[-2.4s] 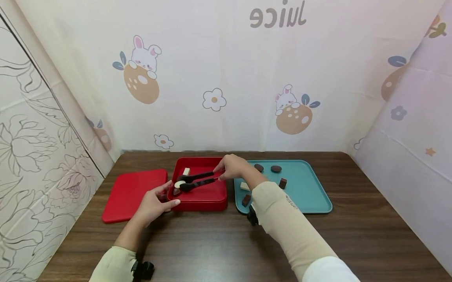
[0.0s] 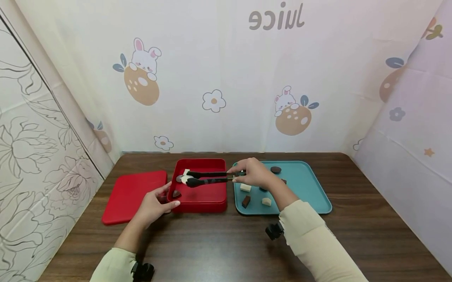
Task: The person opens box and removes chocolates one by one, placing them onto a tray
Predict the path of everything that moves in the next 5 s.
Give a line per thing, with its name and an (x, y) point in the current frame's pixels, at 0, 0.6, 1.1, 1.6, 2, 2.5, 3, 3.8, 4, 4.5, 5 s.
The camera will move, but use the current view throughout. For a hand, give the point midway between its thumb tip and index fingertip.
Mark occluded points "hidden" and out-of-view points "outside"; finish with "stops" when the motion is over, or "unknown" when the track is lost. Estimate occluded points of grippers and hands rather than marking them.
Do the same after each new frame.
black tongs: (210, 178) (225, 177) (238, 174) (252, 172) (266, 173) (282, 178) (296, 185) (312, 201) (314, 203) (315, 204) (308, 195)
white oval chocolate: (186, 179) (198, 176) (209, 169) (223, 165) (237, 164) (254, 167) (266, 175) (282, 194) (284, 197) stops
right hand: (237, 179) (250, 179) (262, 178) (277, 179) (292, 181) (308, 188) (324, 194) (341, 209) (343, 211) (344, 212) (338, 203)

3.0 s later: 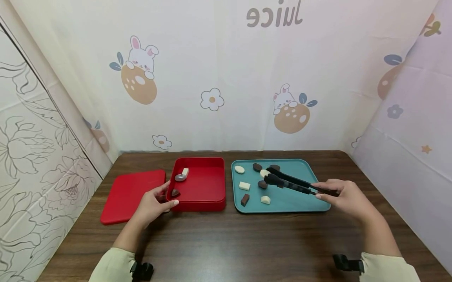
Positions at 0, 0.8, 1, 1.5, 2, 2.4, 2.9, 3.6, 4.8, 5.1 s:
black tongs: (295, 183) (311, 199) (313, 201) (313, 202) (306, 193) (297, 186) (277, 183) (254, 179) (212, 179) (205, 182)
white oval chocolate: (265, 173) (280, 192) (283, 196) stops
right hand: (322, 192) (339, 207) (341, 209) (342, 210) (336, 201) (324, 194) (302, 189) (279, 183) (235, 177) (228, 180)

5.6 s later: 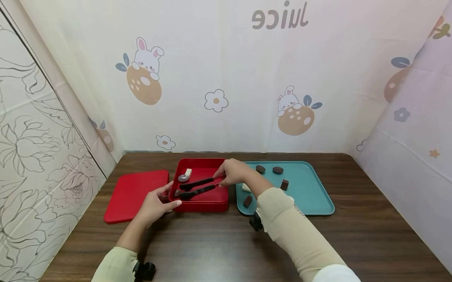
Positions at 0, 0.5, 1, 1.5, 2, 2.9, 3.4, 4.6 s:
black tongs: (201, 186) (196, 187) (199, 187) (202, 184) (205, 186) (203, 186) (210, 188) (210, 190)
right hand: (222, 184) (218, 185) (222, 185) (225, 183) (228, 184) (225, 184) (233, 184) (232, 186)

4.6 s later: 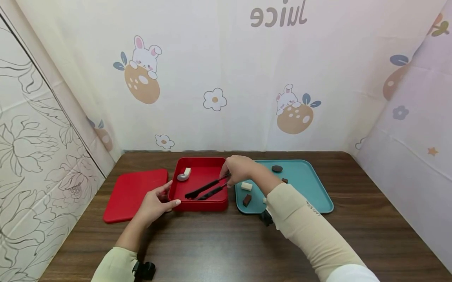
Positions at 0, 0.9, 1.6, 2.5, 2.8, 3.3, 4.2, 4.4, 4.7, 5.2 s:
black tongs: (209, 189) (200, 191) (197, 190) (196, 189) (196, 188) (201, 185) (206, 180) (209, 178) (215, 177) (227, 173)
dark heart-shaped chocolate: hidden hidden hidden hidden hidden (182, 188) (187, 181) (188, 180) (193, 177) (203, 171)
right hand: (231, 185) (220, 188) (220, 186) (220, 187) (219, 188) (223, 184) (230, 179) (233, 179) (239, 177) (252, 175)

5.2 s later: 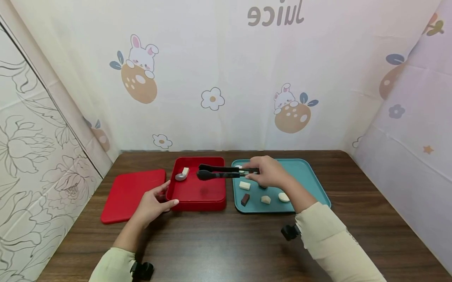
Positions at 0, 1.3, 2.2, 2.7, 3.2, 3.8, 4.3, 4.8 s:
black tongs: (225, 172) (271, 169) (304, 172) (318, 173) (317, 176) (314, 174) (313, 169) (302, 170)
dark heart-shaped chocolate: (201, 171) (241, 160) (277, 160) (292, 160) (294, 165) stops
right hand: (250, 175) (297, 177) (331, 184) (344, 185) (340, 188) (338, 186) (335, 181) (325, 182)

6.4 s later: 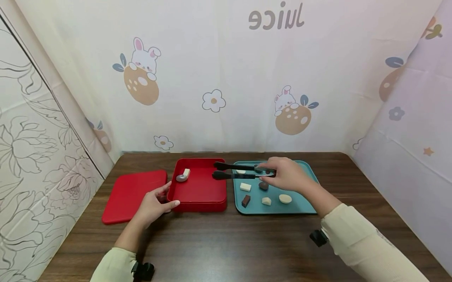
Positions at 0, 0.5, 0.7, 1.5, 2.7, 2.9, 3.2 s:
black tongs: (242, 172) (228, 169) (223, 168) (206, 170) (200, 175) stops
right hand: (266, 174) (252, 171) (246, 169) (228, 170) (221, 174) stops

